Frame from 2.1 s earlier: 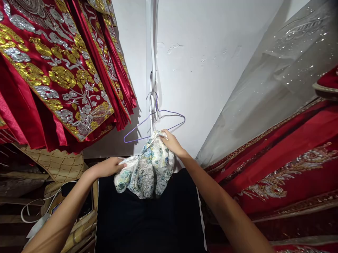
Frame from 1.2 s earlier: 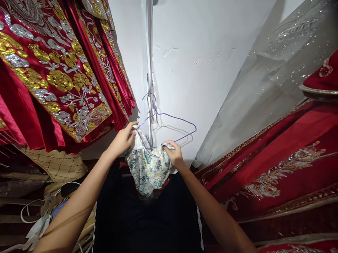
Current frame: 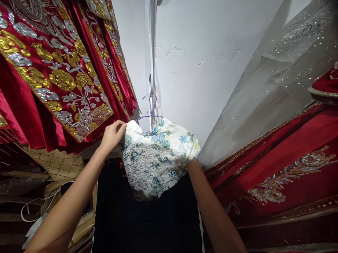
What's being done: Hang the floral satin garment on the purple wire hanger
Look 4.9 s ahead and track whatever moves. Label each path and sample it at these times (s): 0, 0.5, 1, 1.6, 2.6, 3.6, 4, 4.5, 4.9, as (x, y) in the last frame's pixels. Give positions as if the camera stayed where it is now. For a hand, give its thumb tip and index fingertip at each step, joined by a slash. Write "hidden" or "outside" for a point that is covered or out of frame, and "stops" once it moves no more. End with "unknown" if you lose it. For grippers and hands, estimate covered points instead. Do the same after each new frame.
floral satin garment: (157, 156) (164, 149) (128, 193) (145, 154) (150, 148) (151, 157) (153, 157) (160, 155) (167, 160)
purple wire hanger: (156, 126) (167, 111) (135, 150) (142, 116) (151, 126) stops
left hand: (127, 126)/(128, 127) (129, 117)/(131, 115) (123, 178)/(130, 176) (126, 153)/(128, 148) (155, 152)/(147, 151) (150, 136)/(144, 137) (152, 136)/(144, 139) (146, 145)/(137, 139) (135, 129)/(135, 127)

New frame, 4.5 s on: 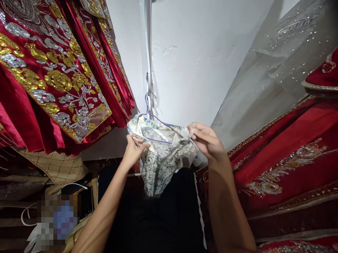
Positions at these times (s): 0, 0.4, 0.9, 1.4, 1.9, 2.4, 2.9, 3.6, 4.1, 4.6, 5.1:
floral satin garment: (160, 153) (166, 158) (149, 166) (159, 174) (158, 178) (147, 165) (143, 165) (139, 166) (155, 160) (157, 155) (155, 149)
purple wire hanger: (153, 126) (153, 126) (153, 126) (153, 126) (153, 126) (153, 126) (153, 126) (151, 128) (150, 125) (147, 123) (138, 115)
left hand: (146, 144)/(137, 138) (134, 128)/(134, 126) (120, 147)/(122, 144) (165, 177)/(164, 173) (154, 162)/(156, 169) (139, 167)/(136, 168) (121, 150)/(120, 154) (126, 128)/(127, 125) (121, 125)/(123, 126) (124, 127)/(126, 119) (125, 121)/(125, 124)
right hand: (195, 128)/(194, 132) (211, 153)/(209, 156) (181, 154)/(182, 154) (164, 155)/(154, 162) (156, 169)/(157, 167) (158, 133)/(155, 135) (165, 141)/(168, 145) (165, 151)/(157, 143) (188, 136)/(189, 137) (172, 131)/(169, 128) (210, 117)/(180, 121)

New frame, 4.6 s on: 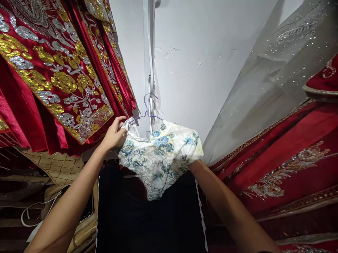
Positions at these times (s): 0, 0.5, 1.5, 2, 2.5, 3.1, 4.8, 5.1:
floral satin garment: (158, 156) (157, 150) (155, 155) (150, 157) (144, 152) (146, 151) (153, 151) (157, 163)
purple wire hanger: (149, 124) (141, 116) (169, 121) (152, 121) stops
left hand: (126, 128)/(128, 120) (128, 122)/(127, 125) (130, 154)/(138, 154) (134, 167)/(134, 165) (141, 169)/(143, 166) (142, 170)/(131, 162) (110, 145)/(113, 153) (137, 149)/(139, 151)
right hand: (174, 132)/(171, 129) (212, 119)/(182, 122) (182, 141)/(189, 127) (176, 141)/(185, 127) (154, 161)/(155, 172) (158, 166)/(162, 176) (155, 159)/(156, 168) (155, 164)/(156, 173)

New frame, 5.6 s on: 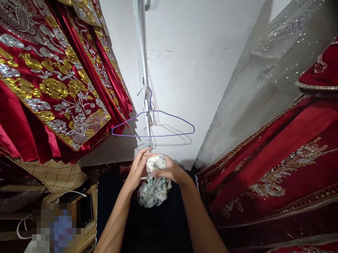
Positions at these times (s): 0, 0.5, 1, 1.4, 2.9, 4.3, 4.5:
floral satin garment: (154, 183) (145, 170) (149, 167) (148, 167) (151, 172) (158, 153) (156, 152)
purple wire hanger: (153, 123) (153, 123) (153, 123) (153, 123) (163, 125) (150, 118) (152, 118)
left hand: (147, 157)/(152, 152) (135, 164)/(135, 169) (117, 153)/(118, 155) (115, 152)/(117, 149) (141, 123)/(141, 121) (125, 128)/(126, 125) (122, 121)/(120, 125)
right hand: (152, 176)/(148, 162) (153, 141)/(152, 137) (170, 144)/(168, 144) (170, 142)/(169, 143) (165, 149)/(167, 153) unknown

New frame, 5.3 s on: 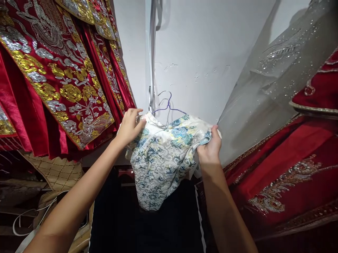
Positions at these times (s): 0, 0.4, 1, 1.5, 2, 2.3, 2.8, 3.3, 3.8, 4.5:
floral satin garment: (164, 155) (164, 168) (103, 196) (142, 155) (145, 159) (147, 160) (141, 162) (143, 162) (140, 161) (151, 156)
purple wire hanger: (169, 116) (141, 135) (124, 145) (141, 112) (142, 123) (152, 127) (142, 129) stops
left hand: (144, 120)/(145, 112) (149, 127)/(150, 133) (140, 121)/(150, 134) unknown
right hand: (217, 123)/(203, 121) (195, 220)/(172, 178) (158, 163)/(156, 140) (168, 127)/(168, 113) (172, 133)/(173, 120) (177, 137)/(179, 125) (163, 166)/(161, 166) (149, 180)/(155, 188) (151, 177)/(157, 187) (144, 181)/(144, 192)

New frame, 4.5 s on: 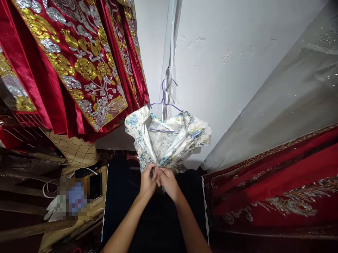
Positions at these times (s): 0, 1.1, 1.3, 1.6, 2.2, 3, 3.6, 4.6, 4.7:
floral satin garment: (164, 144) (160, 146) (163, 144) (164, 144) (167, 146) (172, 178) (150, 159) (157, 158) (157, 158)
purple wire hanger: (165, 116) (165, 116) (165, 116) (165, 116) (165, 116) (165, 116) (165, 116) (165, 116) (173, 113)
left hand: (158, 171)/(159, 169) (163, 122)/(166, 114) (169, 118)/(171, 119) (161, 112)/(162, 113) (140, 150)/(139, 150) (181, 166)/(183, 164) unknown
right hand: (156, 168)/(156, 178) (171, 119)/(168, 128) (172, 120)/(169, 129) (170, 126)/(168, 134) (166, 160)/(166, 170) (180, 153)/(167, 160) (166, 132)/(163, 132) (178, 136)/(180, 142) (179, 141)/(175, 138)

